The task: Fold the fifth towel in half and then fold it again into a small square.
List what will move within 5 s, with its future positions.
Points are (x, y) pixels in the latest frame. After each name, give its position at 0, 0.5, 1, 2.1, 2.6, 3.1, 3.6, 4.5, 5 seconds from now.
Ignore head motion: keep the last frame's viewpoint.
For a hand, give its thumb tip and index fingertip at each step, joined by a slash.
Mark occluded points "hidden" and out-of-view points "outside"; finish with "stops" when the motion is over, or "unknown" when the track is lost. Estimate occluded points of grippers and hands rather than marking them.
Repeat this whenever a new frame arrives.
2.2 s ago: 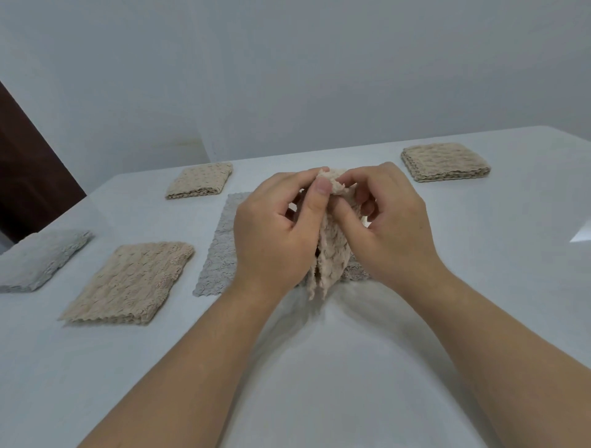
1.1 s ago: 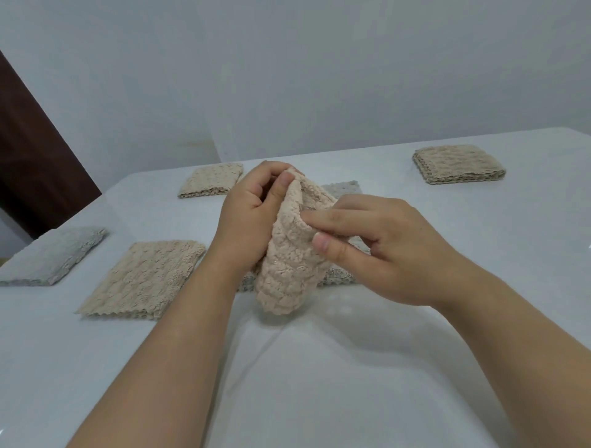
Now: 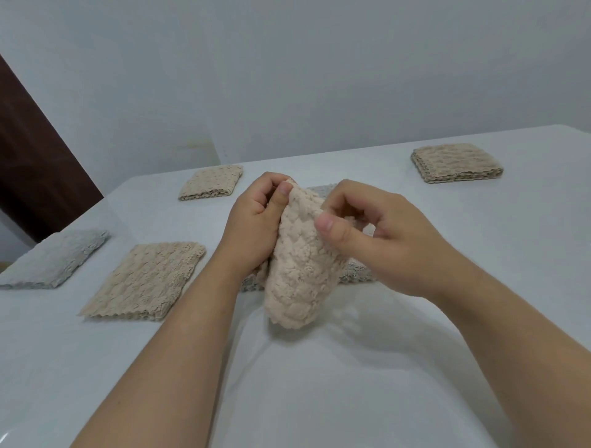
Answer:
beige textured towel: (301, 251) (310, 238) (319, 236) (314, 236) (319, 238) (331, 233) (310, 228) (313, 223) (322, 209)
left hand: (288, 181)/(297, 190) (276, 175)/(286, 184) (277, 176)/(286, 189) (270, 170)/(279, 182) (286, 172)/(285, 183) (309, 202)/(327, 187) (279, 199)/(283, 191) (279, 198)/(276, 178) (290, 185)/(289, 159)
right hand: (318, 218)/(331, 234) (340, 188)/(360, 213) (357, 184)/(366, 197) (334, 201)/(353, 211) (343, 199)/(360, 191) (357, 193)/(377, 192) (330, 231)/(344, 197) (355, 238)/(354, 195) (373, 239)/(343, 209)

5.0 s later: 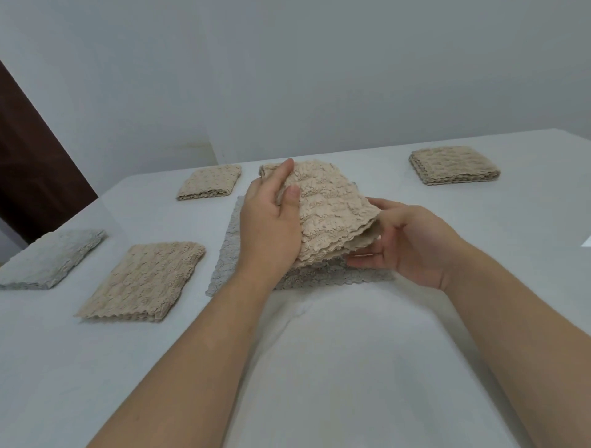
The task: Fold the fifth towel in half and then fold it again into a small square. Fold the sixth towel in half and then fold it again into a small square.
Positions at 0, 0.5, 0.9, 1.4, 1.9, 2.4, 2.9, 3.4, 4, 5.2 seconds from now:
beige textured towel: (323, 210) (343, 222) (341, 220) (338, 222) (348, 222) (469, 241) (515, 234) (516, 239) (514, 241) (526, 234)
left hand: (292, 185)/(291, 160) (321, 194)/(322, 165) (314, 195)/(318, 168) (313, 204)/(308, 170) (326, 206)/(312, 177) (464, 222)/(422, 196) (518, 231)/(476, 204) (515, 231)/(486, 199) (515, 246)/(479, 209) (276, 220)/(271, 223)
right hand: (375, 240)/(344, 210) (380, 183)/(367, 219) (385, 180)/(385, 213) (378, 183)/(381, 187) (386, 198)/(365, 179) (516, 215)/(486, 195) (554, 215)/(525, 203) (552, 217)/(522, 207) (537, 209)/(521, 201) (393, 214)/(395, 231)

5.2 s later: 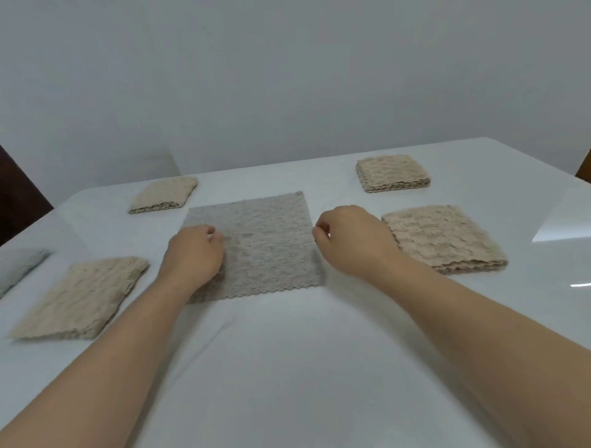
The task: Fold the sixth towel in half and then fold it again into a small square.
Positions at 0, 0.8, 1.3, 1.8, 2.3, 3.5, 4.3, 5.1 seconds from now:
gray textured towel: (257, 245) (245, 251) (267, 280) (268, 282) (257, 276) (250, 277) (250, 278) (263, 270)
left hand: (215, 232)/(214, 235) (193, 243)/(190, 233) (208, 236)/(188, 233) (202, 242)/(201, 241) (192, 239)/(180, 206) (176, 304)/(178, 301) (196, 307)/(177, 305) (257, 258)/(257, 240)
right hand: (319, 224)/(324, 239) (308, 211)/(303, 214) (329, 224)/(327, 212) (304, 209)/(311, 215) (308, 221)/(304, 221) (307, 301)/(318, 294) (294, 296)/(330, 298) (271, 262)/(276, 236)

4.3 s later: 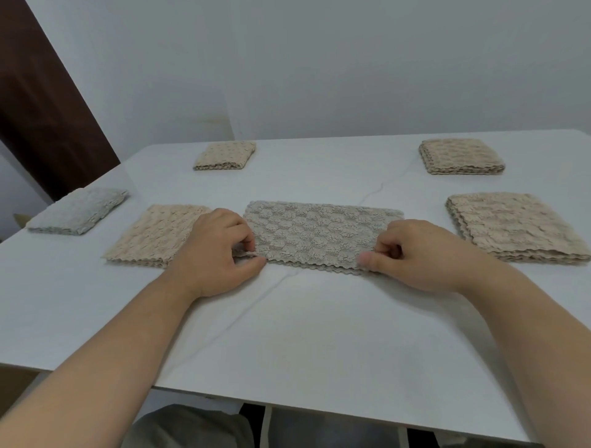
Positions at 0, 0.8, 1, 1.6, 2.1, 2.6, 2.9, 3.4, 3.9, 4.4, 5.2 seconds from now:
gray textured towel: (317, 236) (322, 234) (322, 234) (318, 237) (318, 239) (319, 219) (317, 197) (315, 210) (318, 213) (315, 201) (289, 205)
left hand: (263, 256)/(247, 252) (319, 221)/(317, 206) (314, 220)/(307, 202) (257, 213)/(268, 215) (266, 204)/(261, 202) (261, 175)/(243, 172) (261, 152)/(249, 152) (306, 161)/(309, 158) (313, 162)/(322, 157) (303, 155)/(308, 143) (266, 143)/(272, 142)
right hand: (360, 258)/(394, 265) (332, 226)/(337, 204) (335, 222)/(350, 205) (381, 226)/(374, 229) (371, 214)/(380, 218) (379, 189)/(383, 191) (371, 163)/(380, 153) (334, 202)/(317, 173) (330, 180)/(332, 173) (339, 181)/(354, 187) (314, 196)/(326, 213)

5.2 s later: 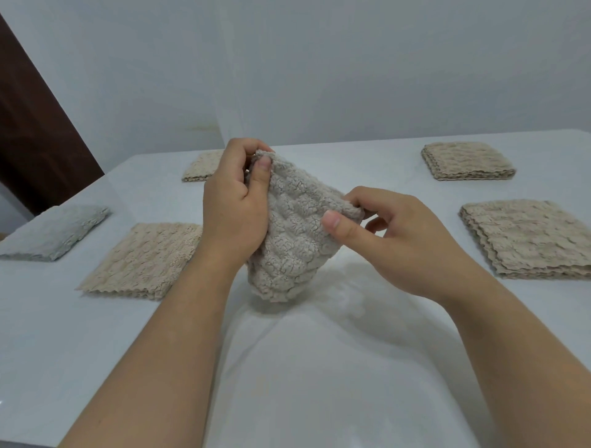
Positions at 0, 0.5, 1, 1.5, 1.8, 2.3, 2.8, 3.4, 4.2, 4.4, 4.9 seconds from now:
gray textured towel: (295, 226) (310, 235) (324, 229) (303, 223) (294, 222) (306, 223) (316, 232) (306, 228) (324, 226) (320, 218) (309, 203)
left hand: (264, 155)/(271, 153) (281, 168)/(272, 158) (301, 184)/(317, 174) (277, 194)/(284, 183) (263, 198)/(262, 191) (278, 185)/(266, 180) (292, 196)/(277, 184) (275, 202)/(264, 188) (293, 205)/(282, 190) (283, 201)/(270, 185) (274, 180)/(263, 158)
right hand: (325, 217)/(339, 235) (345, 193)/(367, 223) (363, 183)/(372, 209) (346, 189)/(350, 189) (304, 247)/(327, 184) (334, 224)/(339, 191) (340, 247)/(350, 190) (341, 236)/(344, 215) (360, 214)/(344, 213) (369, 218)/(363, 228) (360, 231)/(349, 195)

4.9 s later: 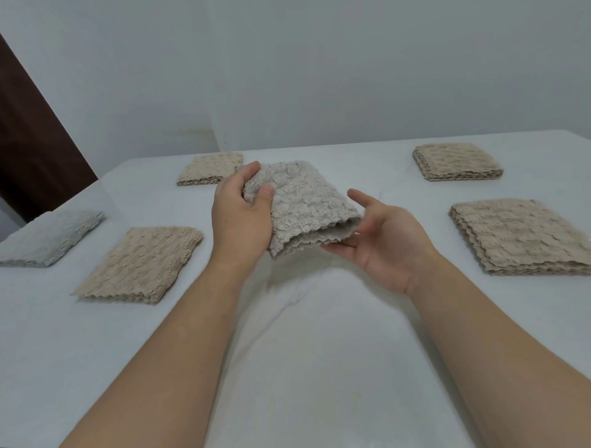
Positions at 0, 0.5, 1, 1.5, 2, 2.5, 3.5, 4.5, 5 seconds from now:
beige textured towel: (520, 236) (520, 236) (520, 236) (520, 236) (520, 236) (520, 236) (520, 236) (509, 244) (525, 278)
gray textured towel: (303, 205) (328, 219) (342, 216) (546, 173) outside outside outside stops
left hand: (267, 183)/(257, 161) (304, 196)/(300, 167) (313, 194)/(299, 155) (511, 146)/(515, 157) (576, 183)/(572, 180) outside/(574, 169) (473, 198)/(476, 196) (502, 229)/(492, 231) (513, 270)/(510, 263)
right hand: (352, 231)/(342, 196) (366, 182)/(354, 217) (381, 178)/(379, 204) outside/(577, 155) outside outside (551, 185)/(544, 191) outside/(585, 220) outside

